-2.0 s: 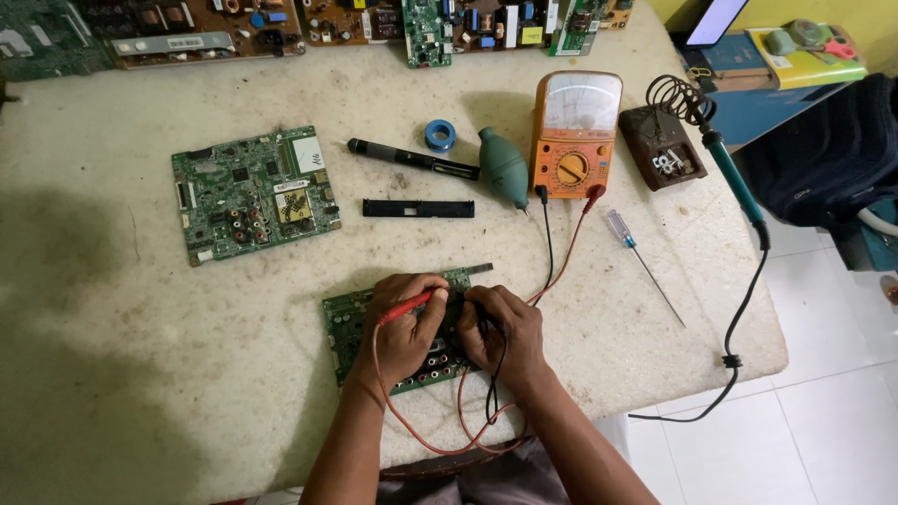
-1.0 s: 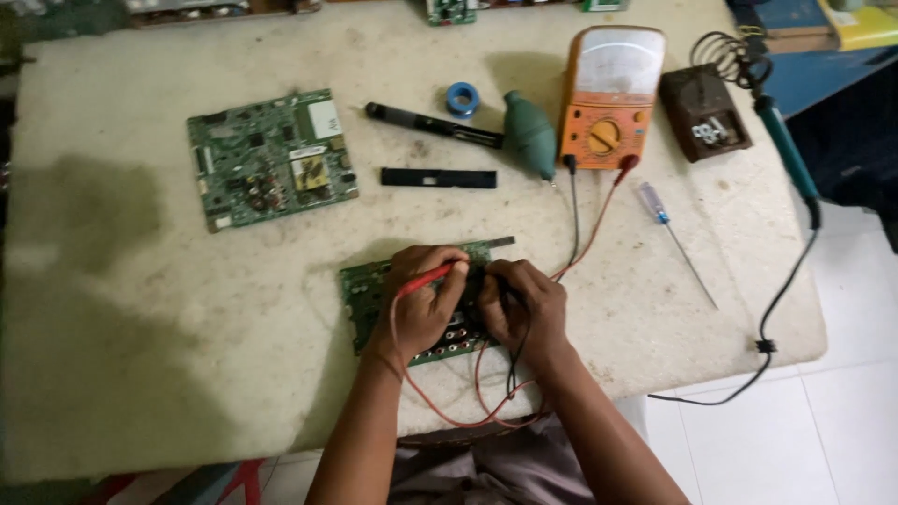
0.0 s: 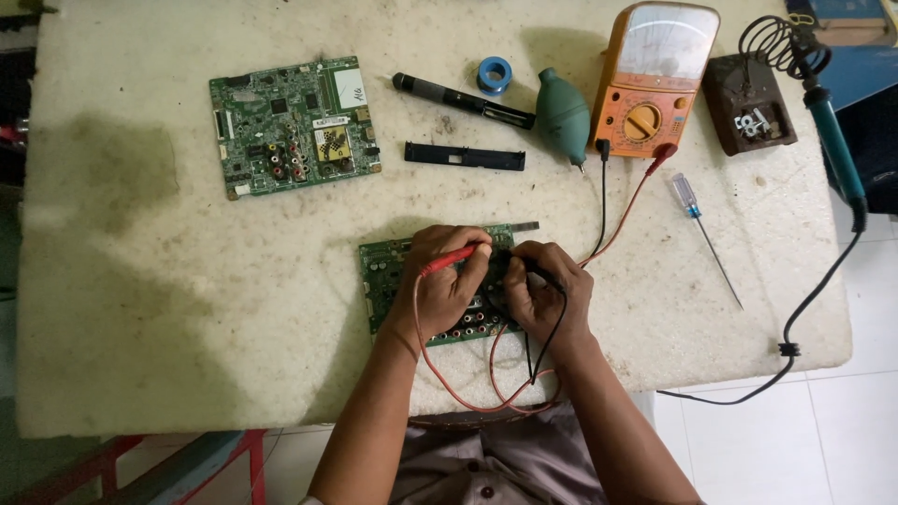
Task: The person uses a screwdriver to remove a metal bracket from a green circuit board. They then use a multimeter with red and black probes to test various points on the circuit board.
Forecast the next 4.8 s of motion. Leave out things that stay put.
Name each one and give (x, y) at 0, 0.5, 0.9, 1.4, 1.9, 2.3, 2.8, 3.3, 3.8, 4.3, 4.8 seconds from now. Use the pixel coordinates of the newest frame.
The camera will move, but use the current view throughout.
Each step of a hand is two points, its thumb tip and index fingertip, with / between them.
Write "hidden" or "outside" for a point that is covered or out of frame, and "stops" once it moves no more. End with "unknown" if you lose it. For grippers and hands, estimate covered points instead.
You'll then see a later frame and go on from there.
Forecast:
black multimeter probe: (532, 268) (533, 266) (542, 256) (540, 252) (539, 253) (541, 253) (539, 253) (539, 253) (538, 252) (551, 259) (572, 244)
right hand: (516, 260)/(513, 253) (518, 258)/(515, 251) (525, 255)/(520, 246) (523, 250)/(519, 246) (522, 249)/(518, 245) (521, 253)/(517, 248) (521, 251)/(517, 246) (522, 250)/(518, 246) (522, 250)/(518, 245) (523, 256)/(518, 249) (562, 238)/(552, 231)

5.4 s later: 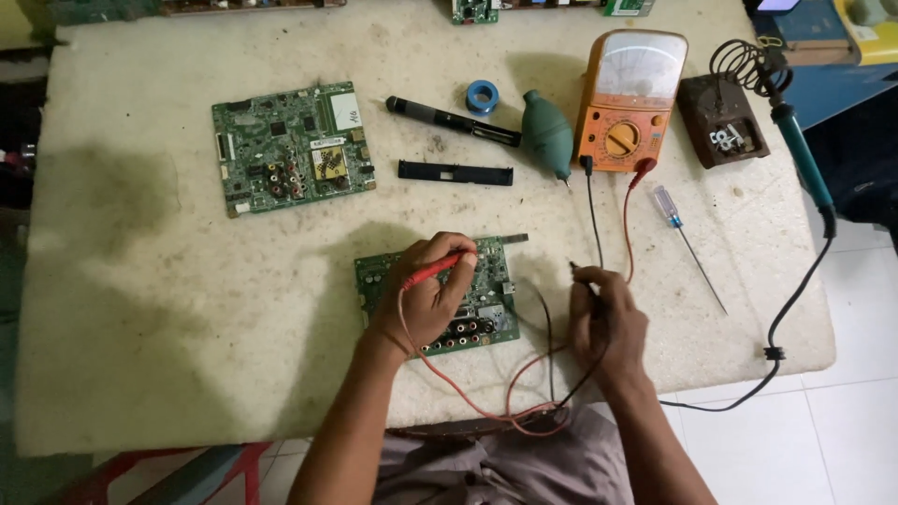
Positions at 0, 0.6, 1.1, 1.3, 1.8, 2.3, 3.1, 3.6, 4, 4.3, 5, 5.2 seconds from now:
black multimeter probe: (588, 285) (516, 296) (512, 288) (513, 289) (514, 290) (517, 290) (517, 289) (517, 290) (533, 265) (526, 267) stops
right hand: (576, 289)/(576, 276) (503, 292)/(503, 277) (499, 283)/(498, 273) (499, 283)/(497, 273) (499, 283)/(496, 272) (500, 282)/(498, 271) (504, 283)/(498, 272) (501, 280)/(497, 270) (522, 259)/(513, 256) (511, 264)/(505, 262) stops

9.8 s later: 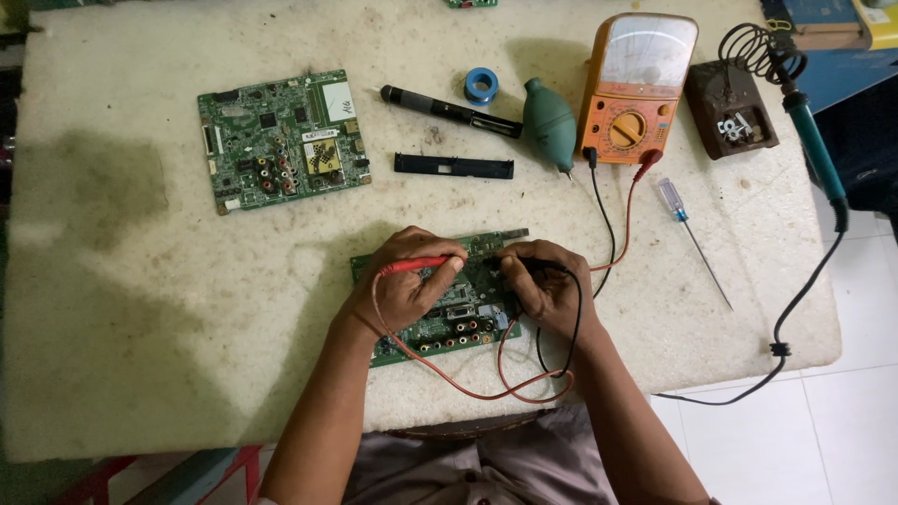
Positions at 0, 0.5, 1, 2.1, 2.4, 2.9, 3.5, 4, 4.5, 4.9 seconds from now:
red multimeter probe: (417, 262) (417, 263) (418, 263) (417, 262) (417, 262) (418, 262) (418, 262) (412, 243) (440, 222) (442, 224)
black multimeter probe: (523, 262) (523, 262) (523, 263) (524, 259) (526, 259) (525, 261) (525, 261) (580, 232) (570, 246) (538, 295)
left hand: (460, 257)/(472, 244) (460, 258)/(472, 246) (460, 256)/(474, 246) (459, 258)/(473, 248) (459, 256)/(473, 248) (461, 255)/(475, 245) (462, 258)/(474, 246) (460, 242)/(464, 239) (483, 234)/(485, 236) (484, 236)/(486, 237)
right hand: (506, 257)/(501, 257) (505, 255)/(499, 258) (506, 253)/(500, 254) (502, 254)/(496, 256) (506, 253)/(502, 255) (506, 255)/(500, 256) (507, 256)/(501, 258) (566, 227)/(571, 223) (558, 240)/(564, 238) (529, 291)/(530, 280)

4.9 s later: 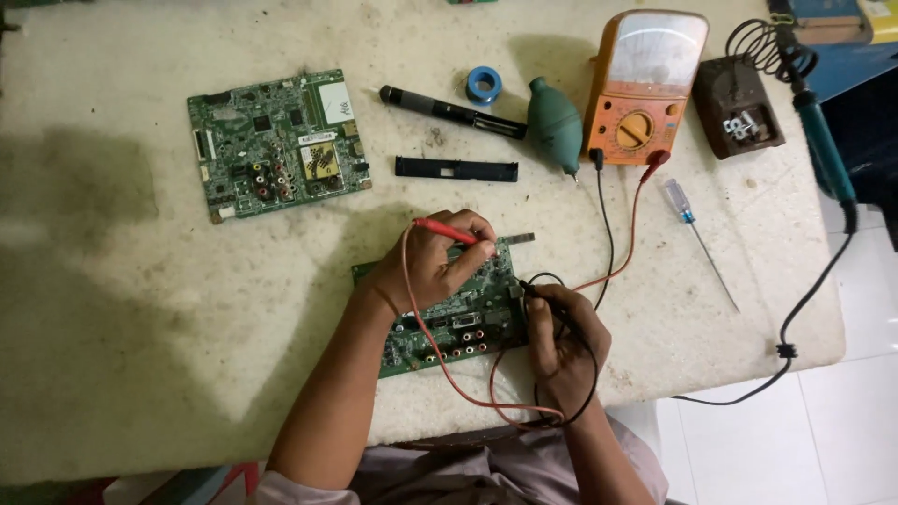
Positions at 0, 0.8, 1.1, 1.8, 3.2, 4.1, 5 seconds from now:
black multimeter probe: (547, 303) (546, 301) (547, 302) (546, 300) (546, 300) (546, 299) (580, 246)
right hand: (537, 299)/(538, 288) (533, 298)/(533, 284) (531, 298)/(534, 284) (534, 297)/(533, 283) (535, 298)/(533, 284) (535, 297)/(533, 283) (554, 239)/(555, 228)

